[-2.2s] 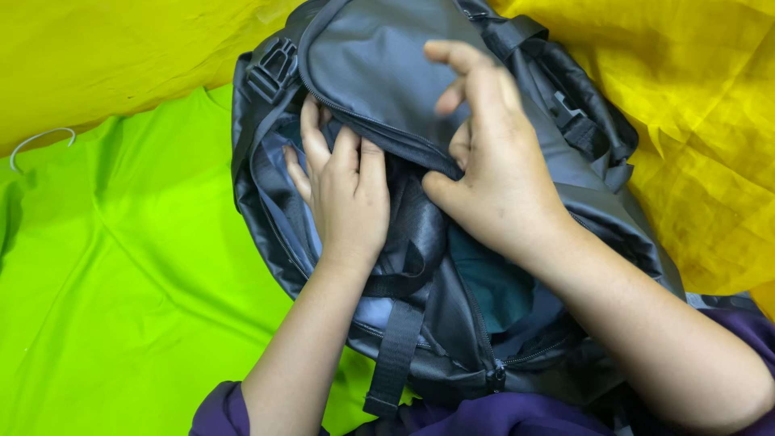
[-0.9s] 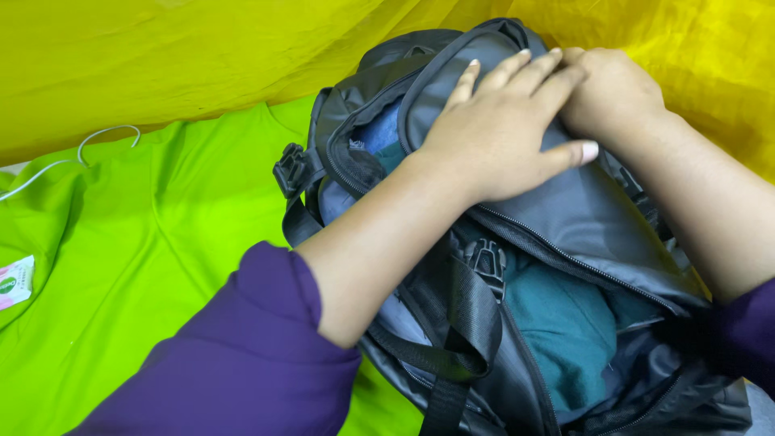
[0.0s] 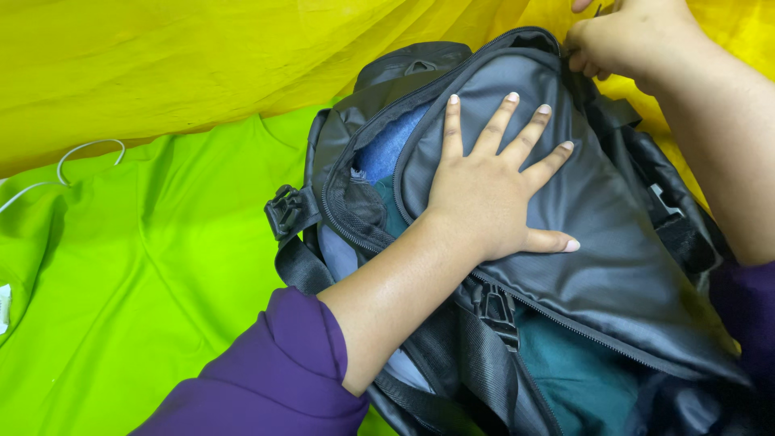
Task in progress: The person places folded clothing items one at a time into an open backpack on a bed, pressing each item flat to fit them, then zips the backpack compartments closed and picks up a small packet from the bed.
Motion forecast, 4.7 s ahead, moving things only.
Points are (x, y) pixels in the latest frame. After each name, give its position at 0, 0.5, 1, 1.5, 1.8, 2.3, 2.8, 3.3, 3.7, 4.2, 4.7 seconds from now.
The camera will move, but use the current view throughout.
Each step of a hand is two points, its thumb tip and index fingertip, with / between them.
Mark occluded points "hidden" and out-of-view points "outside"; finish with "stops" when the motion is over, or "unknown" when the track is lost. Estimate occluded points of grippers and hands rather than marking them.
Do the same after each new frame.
dark gray backpack: (521, 254) (511, 246) (516, 233) (512, 234) (511, 235) (513, 233) (516, 232) (512, 236) (517, 234) (521, 231) (509, 227)
left hand: (572, 252)/(567, 144) (568, 208)/(559, 152) (535, 58)/(532, 15) (519, 18)/(518, 33) (526, 54)/(516, 34) (541, 50)/(529, 43) (534, 34)/(523, 38) (479, 31)/(476, 44) (445, 66)/(445, 76) (436, 73)/(422, 77) (388, 114)/(375, 122)
right hand: (556, 39)/(564, 9) (537, 3)/outside (525, 19)/(543, 11) (535, 62)/(541, 38) (534, 58)/(543, 44) (557, 31)/(547, 46) (541, 65)/(547, 45) (569, 51)/(567, 45) (569, 54)/(566, 44) (467, 74)/(451, 61) (471, 52)/(462, 48)

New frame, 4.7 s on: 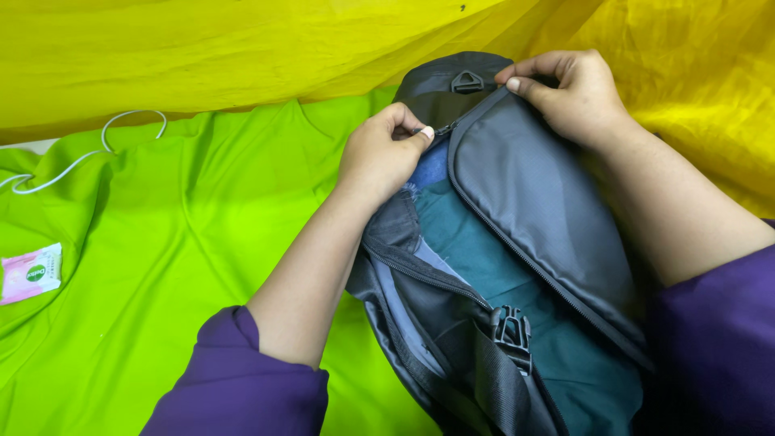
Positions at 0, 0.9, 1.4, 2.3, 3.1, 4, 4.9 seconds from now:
dark gray backpack: (527, 248) (523, 259) (533, 271) (528, 275) (531, 281) (524, 289) (529, 301)
left hand: (429, 133)/(416, 137) (416, 163)/(415, 145) (434, 161)/(432, 153) (422, 166)/(418, 157) (422, 166)/(418, 162) (420, 187)/(412, 184) (423, 209)/(410, 203)
right hand: (513, 83)/(505, 77) (494, 102)/(473, 96) (443, 162)/(436, 149) (433, 136)/(427, 128) (441, 176)/(422, 162) (422, 146)/(411, 138) (440, 203)/(422, 187)

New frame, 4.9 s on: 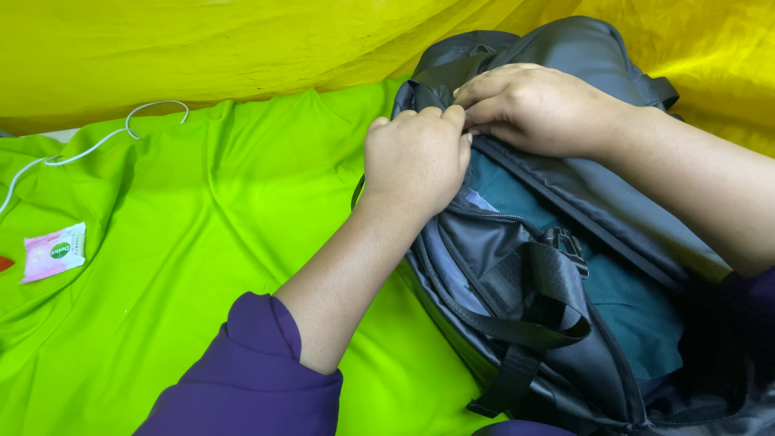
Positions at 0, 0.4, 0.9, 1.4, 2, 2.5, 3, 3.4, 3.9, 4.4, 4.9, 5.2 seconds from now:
dark gray backpack: (575, 216) (572, 218) (577, 218) (582, 217) (578, 235) (589, 241) (621, 246) (632, 254) (634, 253) (641, 250) (656, 256) (657, 254)
left hand: (466, 136)/(451, 134) (458, 141)/(446, 145) (473, 144)/(454, 151) (526, 195)/(496, 204) (525, 233)/(512, 231) (531, 200)/(520, 199) (514, 216)/(548, 184) (525, 213)/(543, 197) (570, 249)/(561, 199) (573, 284)/(577, 210) (590, 262)/(582, 240) (643, 290)/(587, 273)
right hand: (480, 134)/(462, 120) (477, 121)/(454, 112) (476, 103)/(454, 97) (479, 90)/(466, 96) (490, 130)/(484, 117) (542, 207)/(525, 185) (559, 234)/(553, 216) (586, 263)/(573, 252) (597, 226)/(585, 216) (604, 199)/(582, 205) (597, 232)/(598, 219) (592, 218)/(591, 205)

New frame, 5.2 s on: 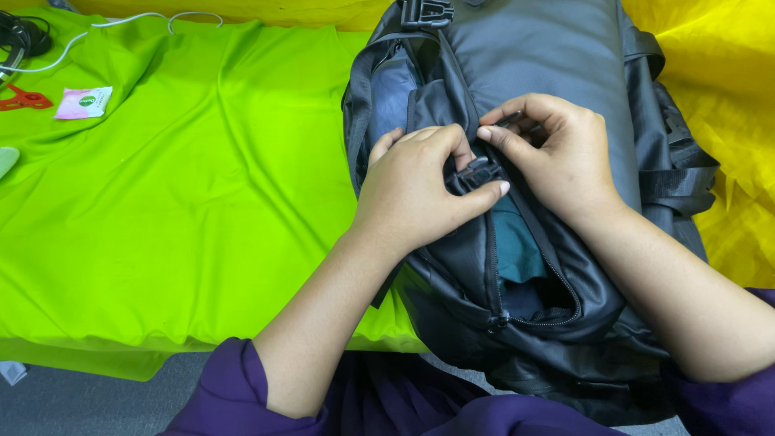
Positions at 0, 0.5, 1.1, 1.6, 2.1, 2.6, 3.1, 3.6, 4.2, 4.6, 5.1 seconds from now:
dark gray backpack: (530, 167) (536, 163) (541, 165) (540, 167) (538, 163) (538, 167) (539, 172) (549, 174) (554, 177) (555, 197) (559, 192)
left hand: (498, 188)/(457, 168) (461, 134)/(463, 87) (465, 123)/(465, 109) (466, 123)/(461, 116) (462, 114)/(467, 103) (481, 150)/(488, 137) (483, 142)/(489, 131) (489, 143)/(493, 130) (504, 171)/(511, 159) (482, 150)/(483, 139) (469, 165)/(481, 144)
right hand: (487, 133)/(490, 121) (484, 144)/(487, 130) (498, 158)/(492, 152) (507, 188)/(498, 185) (510, 179)/(501, 162) (504, 183)/(499, 168) (524, 217)/(511, 203) (545, 230)/(534, 215) (549, 190)/(542, 182) (516, 358)/(508, 342) (521, 180)/(505, 148)

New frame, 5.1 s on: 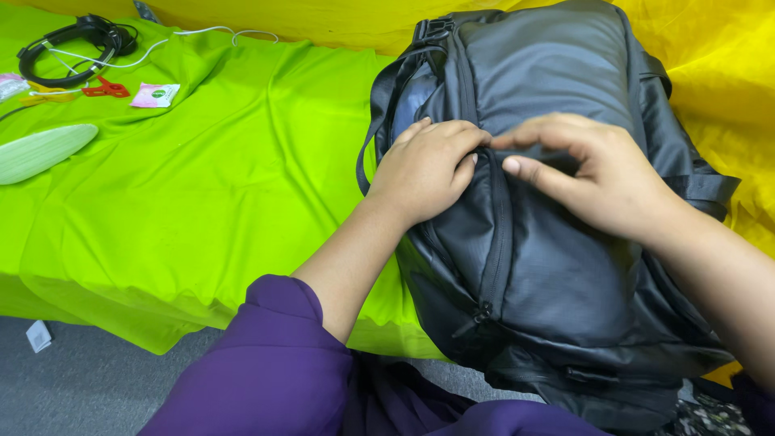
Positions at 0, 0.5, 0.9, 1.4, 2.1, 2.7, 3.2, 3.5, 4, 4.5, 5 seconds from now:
dark gray backpack: (555, 191) (547, 190) (548, 187) (532, 173) (531, 171) (510, 171) (497, 161) (459, 163) (463, 168) (490, 159) (508, 159)
left hand: (472, 161)/(485, 143) (455, 166)/(458, 129) (458, 177)/(446, 119) (449, 178)/(469, 116) (448, 181)/(452, 162) (435, 180)/(442, 154) (317, 184)/(330, 161) (257, 174)/(266, 154) (230, 197)/(230, 175) (288, 167)/(284, 141) (375, 151)/(370, 112)
right hand: (516, 171)/(504, 144) (488, 181)/(481, 137) (524, 92)/(544, 34) (500, 104)/(530, 48) (483, 65)/(518, 22) (471, 66)/(513, 21) (434, 58)/(483, 42) (377, 98)/(436, 44) (387, 121)/(441, 52) (404, 100)/(439, 50) (425, 97)/(440, 55)

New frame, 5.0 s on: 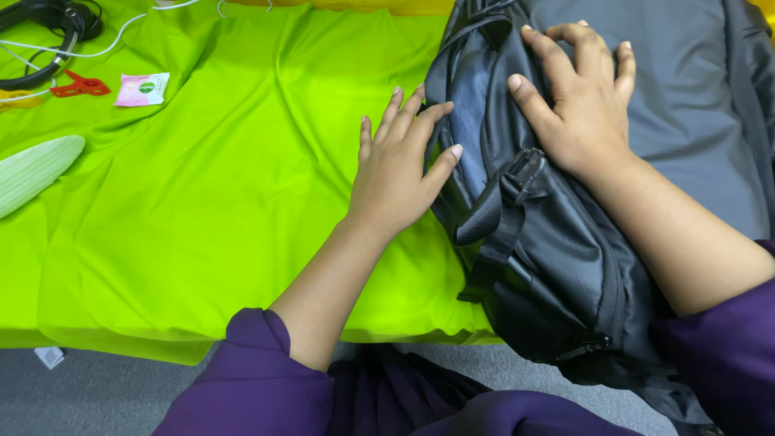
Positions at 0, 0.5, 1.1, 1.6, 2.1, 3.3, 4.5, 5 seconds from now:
dark gray backpack: (624, 157) (607, 159) (584, 170) (584, 167) (583, 167) (559, 125) (457, 90) (457, 90)
left hand: (457, 153)/(445, 107) (451, 156)/(453, 109) (435, 165)/(445, 114) (431, 167)/(447, 115) (430, 169)/(448, 115) (447, 121)/(456, 56) (241, 128)/(241, 93) (186, 114)/(158, 77)
right hand: (513, 87)/(529, 34) (498, 93)/(514, 34) (489, 98)/(506, 41) (495, 97)/(511, 47) (491, 97)/(506, 44) (491, 91)/(507, 45) (262, 133)/(263, 91) (260, 149)/(262, 111)

